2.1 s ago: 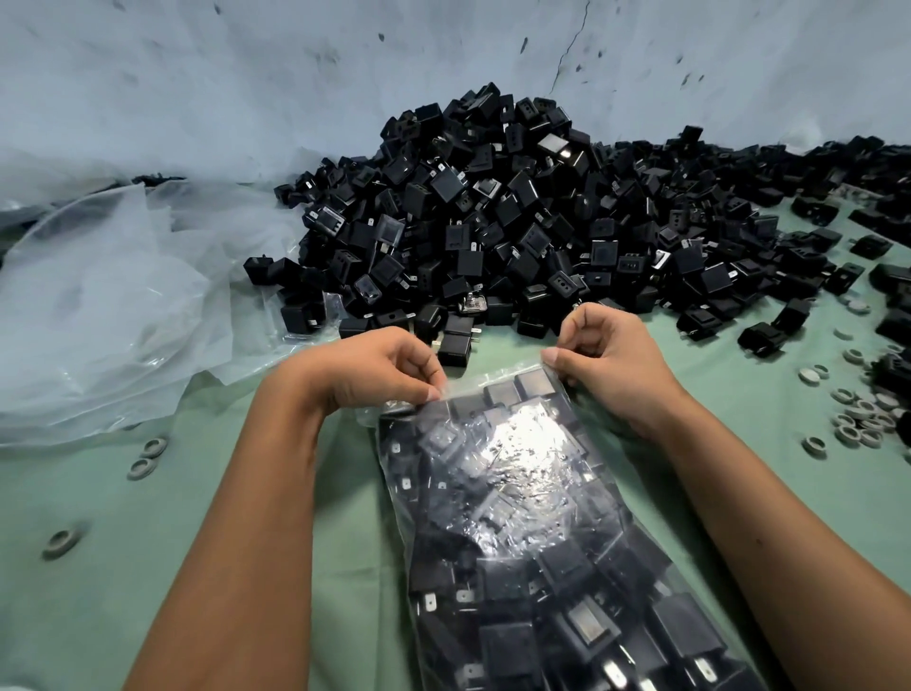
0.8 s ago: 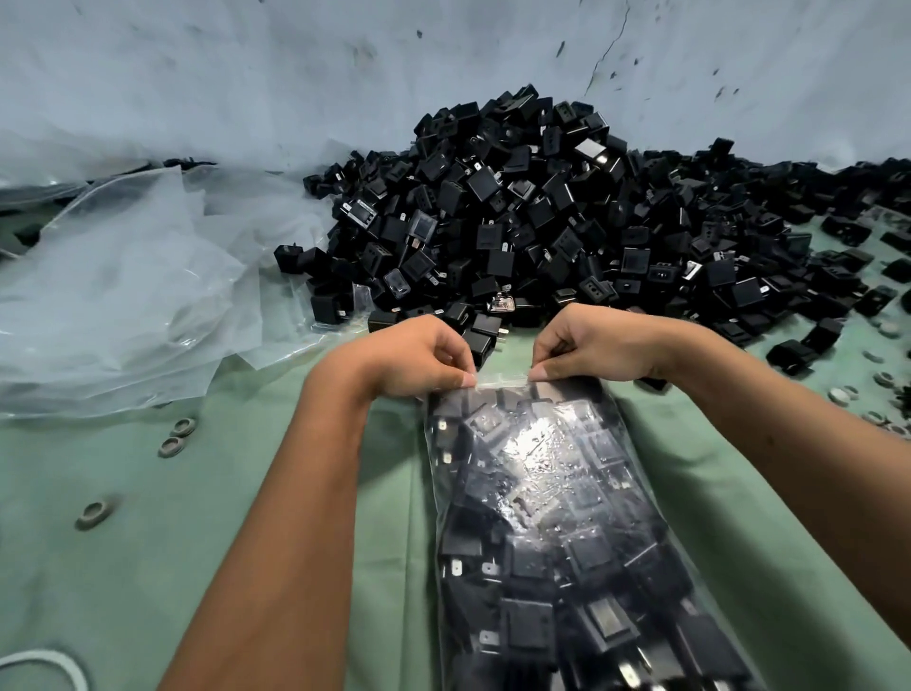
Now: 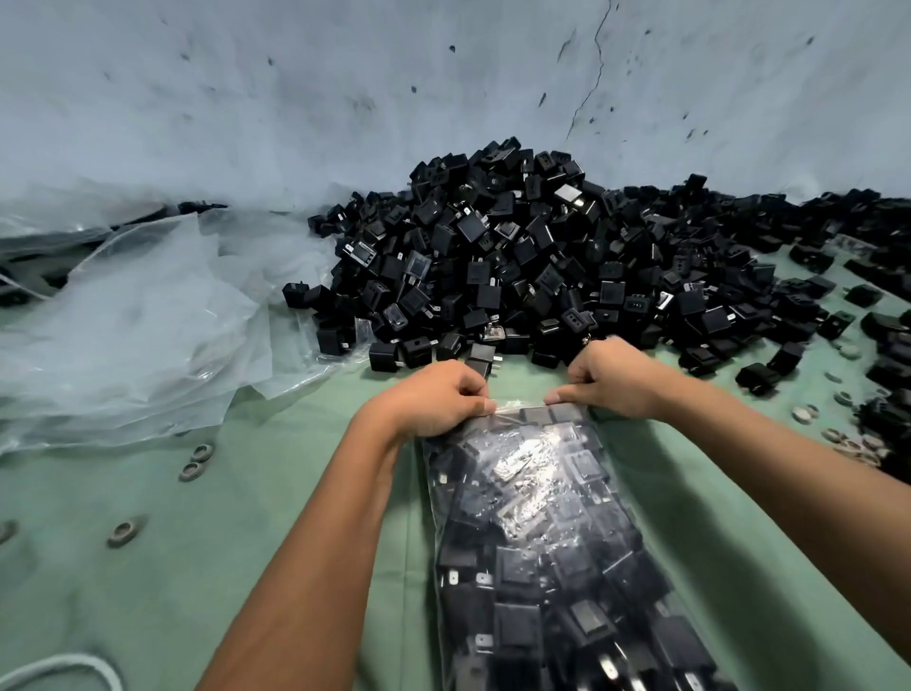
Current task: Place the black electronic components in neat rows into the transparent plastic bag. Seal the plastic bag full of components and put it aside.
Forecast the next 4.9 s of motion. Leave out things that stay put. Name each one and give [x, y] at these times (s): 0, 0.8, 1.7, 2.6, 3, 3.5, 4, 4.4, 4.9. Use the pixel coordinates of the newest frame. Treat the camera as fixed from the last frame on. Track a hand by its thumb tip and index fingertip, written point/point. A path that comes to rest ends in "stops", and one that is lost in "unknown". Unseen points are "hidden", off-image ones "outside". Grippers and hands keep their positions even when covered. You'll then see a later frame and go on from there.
clear plastic bag full of black components: [552, 556] [438, 520] outside outside stops
clear zip bag: hidden hidden hidden [457, 200] [543, 474] [482, 474] [495, 484] stops
left hand: [495, 404]/[476, 421] [384, 397]/[365, 408] outside [342, 317]/[334, 317] [376, 439]/[379, 426] [334, 379]/[293, 376] [399, 471]/[349, 423] [438, 424]/[399, 375] [401, 429]/[345, 389]
right hand: [544, 401]/[602, 394] [461, 420]/[481, 402] outside [450, 315]/[429, 316] [693, 319]/[599, 372] [588, 394]/[610, 377] [439, 445]/[436, 402] [437, 447]/[435, 398] [437, 451]/[438, 411]

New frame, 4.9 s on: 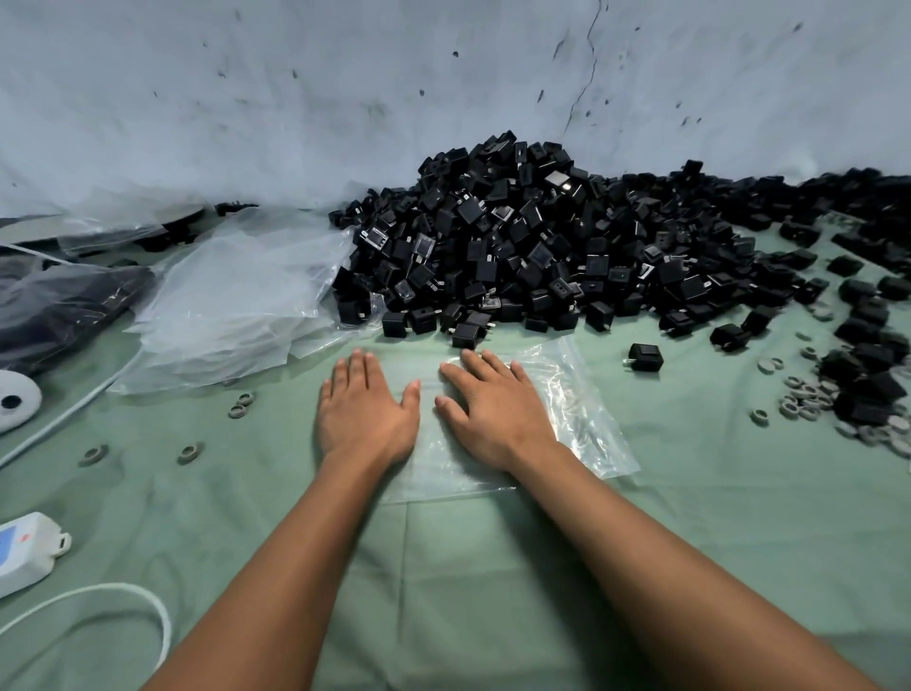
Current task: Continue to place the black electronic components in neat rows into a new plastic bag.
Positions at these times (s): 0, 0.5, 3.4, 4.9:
black cube component: [645, 358] [626, 354] [411, 402] hidden
left hand: [410, 378]/[364, 348] [450, 368]/[429, 337] [393, 358]/[396, 350] [380, 353]/[382, 344]
right hand: [441, 395]/[443, 367] [624, 367]/[618, 339] [410, 394]/[410, 403] unknown

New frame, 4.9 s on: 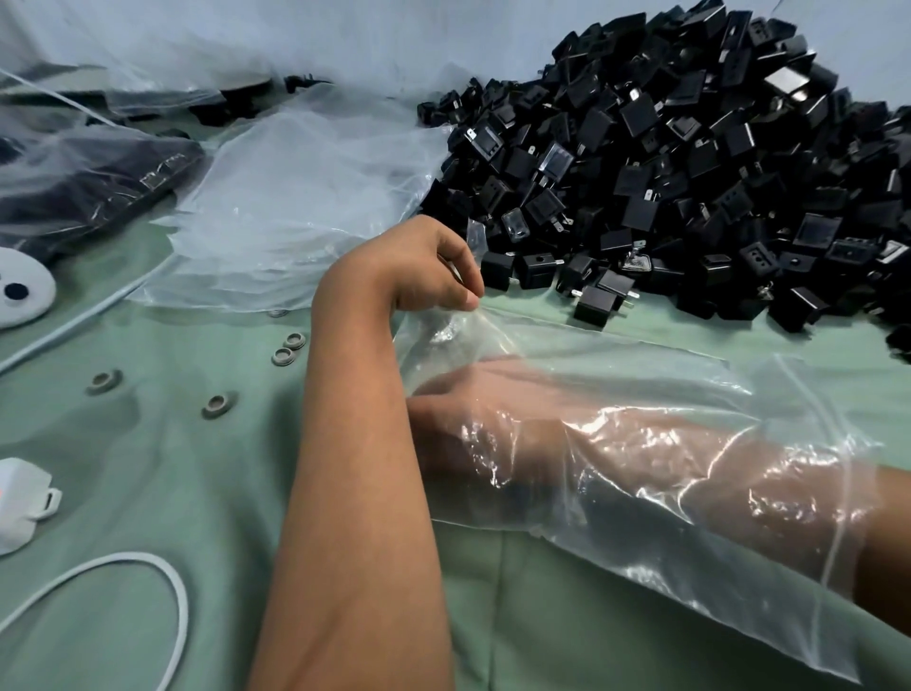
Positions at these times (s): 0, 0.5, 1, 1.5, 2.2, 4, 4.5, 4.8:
clear zip bag: [626, 463] [604, 456] [591, 423] [578, 433] [578, 433] [611, 419] [596, 418] [588, 418]
black cube component: [599, 301] [599, 301] [599, 301] [598, 299] [832, 293] hidden hidden [388, 422]
left hand: [473, 309]/[478, 297] [461, 308]/[468, 295] [455, 304]/[459, 293] [555, 277]/[560, 261] [679, 355]/[729, 338] [774, 346]/[794, 334] unknown

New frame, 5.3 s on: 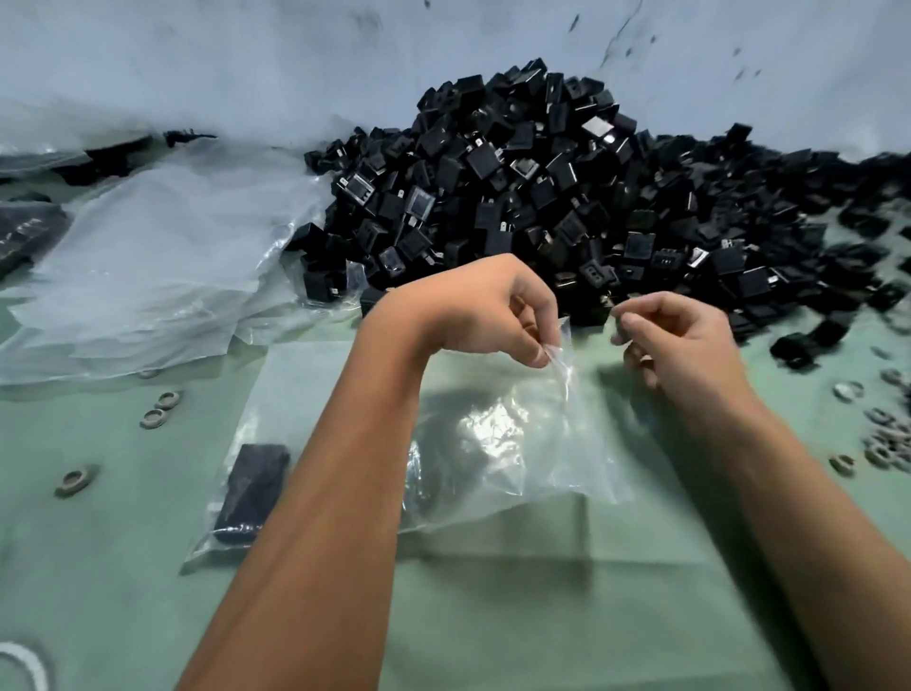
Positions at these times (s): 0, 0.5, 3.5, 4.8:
black cube component: [629, 322] [626, 335] [295, 419] [295, 419]
left hand: [536, 363]/[547, 354] [551, 374]/[570, 367] [531, 353]/[542, 344] [542, 381]/[555, 377]
right hand: [621, 325]/[612, 323] [594, 340]/[621, 326] [583, 367]/[559, 379] [590, 328]/[588, 328]

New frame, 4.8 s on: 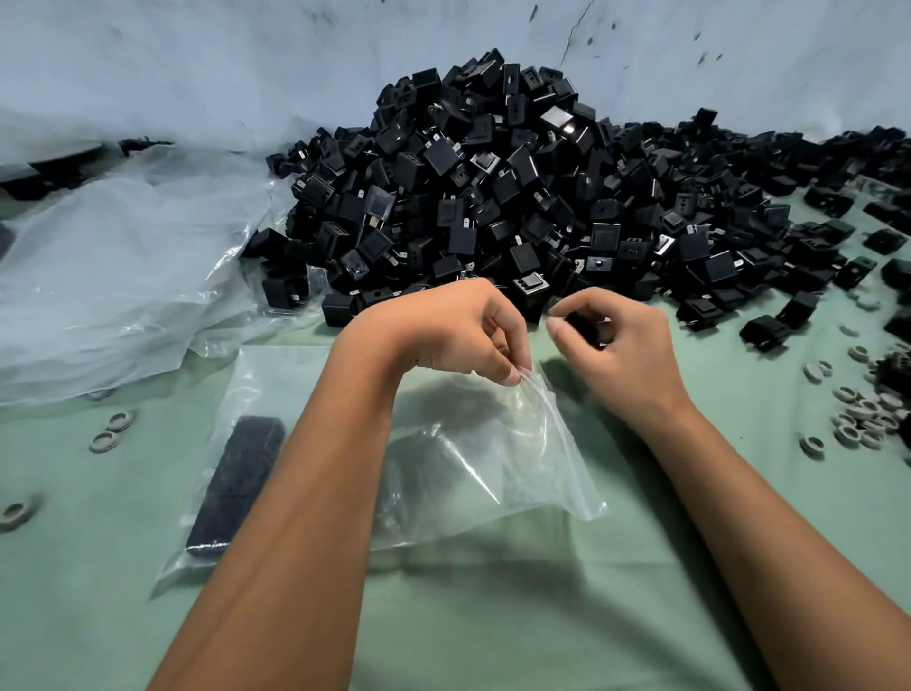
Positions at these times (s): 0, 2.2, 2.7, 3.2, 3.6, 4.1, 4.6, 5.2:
clear zip bag: [399, 456] [389, 438] [384, 444] [384, 444] [391, 440] [404, 442] [427, 428] [422, 435]
black cube component: [585, 329] hidden hidden [303, 393] [266, 398] [247, 399] stops
left hand: [508, 379]/[520, 374] [525, 351]/[539, 340] [370, 286]/[374, 283] [229, 346]/[213, 343] [226, 369]/[231, 354] [227, 362]/[234, 355] [214, 363]/[231, 363] [241, 353]/[244, 346]

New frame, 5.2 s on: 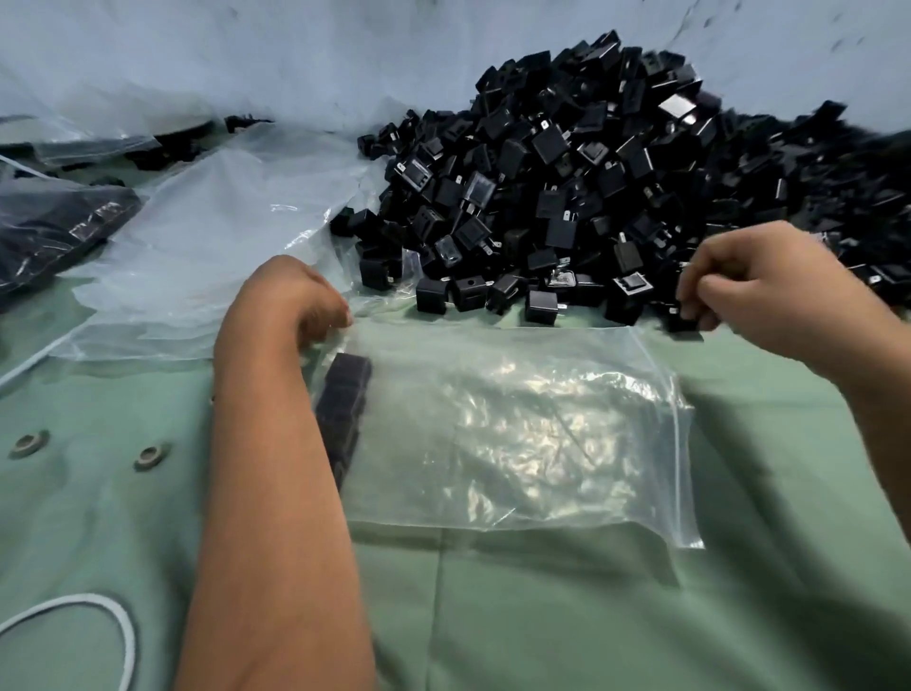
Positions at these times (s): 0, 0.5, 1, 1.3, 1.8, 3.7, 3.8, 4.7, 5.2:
clear zip bag: [505, 427] [490, 432] [488, 435] [492, 439] [476, 438] [477, 423] [485, 425] [508, 428] [509, 427]
black cube component: [541, 306] [550, 309] [671, 351] [694, 360] [658, 383] hidden [418, 358] [374, 343] [356, 342]
left hand: [340, 328]/[342, 321] [518, 291]/[521, 287] [600, 347]/[662, 354] [595, 337]/[690, 366] [601, 367]/[623, 361] [597, 324]/[611, 313] [533, 294]/[542, 286] [340, 304]/[333, 315] [349, 303]/[344, 320]
right hand: [711, 286]/[672, 301] [573, 311]/[527, 302] [646, 346]/[637, 334] [648, 363]/[635, 345] [627, 410]/[624, 391] unknown

